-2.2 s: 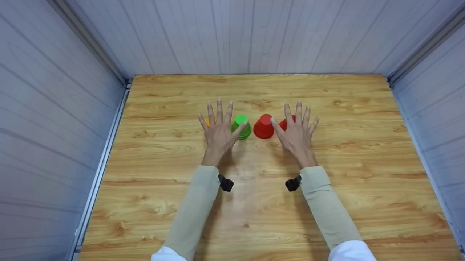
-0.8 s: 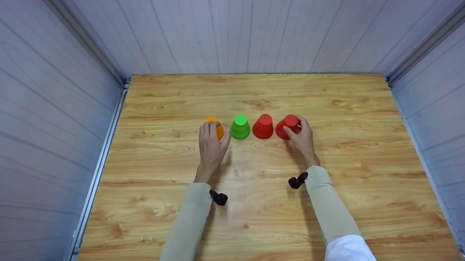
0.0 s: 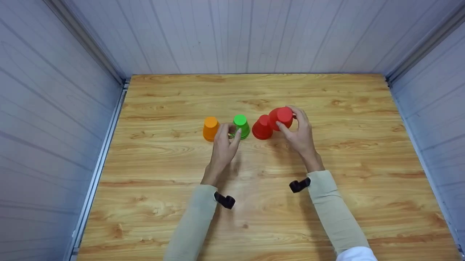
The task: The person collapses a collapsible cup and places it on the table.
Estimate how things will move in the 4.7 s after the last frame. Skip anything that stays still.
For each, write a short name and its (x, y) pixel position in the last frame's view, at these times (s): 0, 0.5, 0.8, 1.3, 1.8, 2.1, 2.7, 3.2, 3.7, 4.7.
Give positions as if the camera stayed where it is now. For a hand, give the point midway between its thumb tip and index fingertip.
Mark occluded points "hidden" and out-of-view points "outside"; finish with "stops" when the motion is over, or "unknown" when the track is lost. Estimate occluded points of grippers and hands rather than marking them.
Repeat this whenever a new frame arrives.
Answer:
red collapsible cup: (280, 119) (270, 120) (266, 123) (262, 127) (262, 132) (263, 141) (262, 143) (263, 138) (262, 137) (260, 135)
left hand: (236, 127) (247, 124) (250, 121) (250, 120) (250, 126) (251, 133) (251, 136) (253, 133) (249, 138) (249, 131)
right hand: (279, 113) (271, 116) (266, 120) (261, 125) (269, 120) (265, 127) (265, 135) (267, 130) stops

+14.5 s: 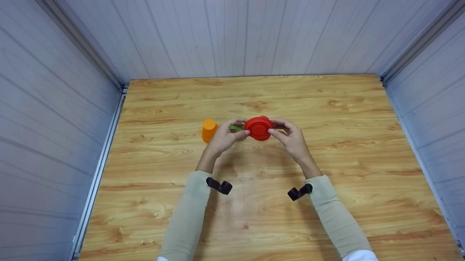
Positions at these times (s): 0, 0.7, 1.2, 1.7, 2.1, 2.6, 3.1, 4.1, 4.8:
red collapsible cup: (259, 128) (260, 128) (263, 129) (266, 131) (270, 131) (282, 133) (291, 138) (292, 143) (294, 144)
left hand: (247, 125) (249, 127) (249, 123) (253, 125) (257, 127) (270, 131) (279, 135) (280, 144) (282, 144)
right hand: (267, 124) (268, 126) (271, 128) (275, 128) (279, 128) (292, 129) (300, 135) (300, 139) (302, 140)

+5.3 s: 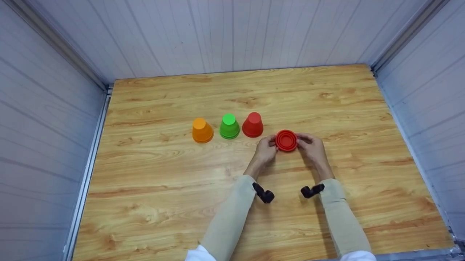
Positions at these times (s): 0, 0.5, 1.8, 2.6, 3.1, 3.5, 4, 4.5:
red collapsible cup: (253, 125) (253, 125) (253, 125) (253, 125) (251, 126) (252, 126) (257, 130) (259, 133)
left hand: (274, 141) (273, 142) (259, 145) (251, 145) (248, 146) (247, 145) (246, 142) (243, 135)
right hand: (294, 136) (294, 135) (289, 126) (265, 124) (254, 120) (253, 120) (259, 121) (261, 126)

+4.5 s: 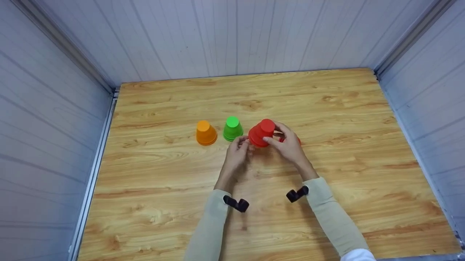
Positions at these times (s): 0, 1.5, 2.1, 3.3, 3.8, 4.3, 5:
red collapsible cup: (262, 133) (259, 143) (258, 148) (259, 140) (257, 137) (258, 136) (254, 132)

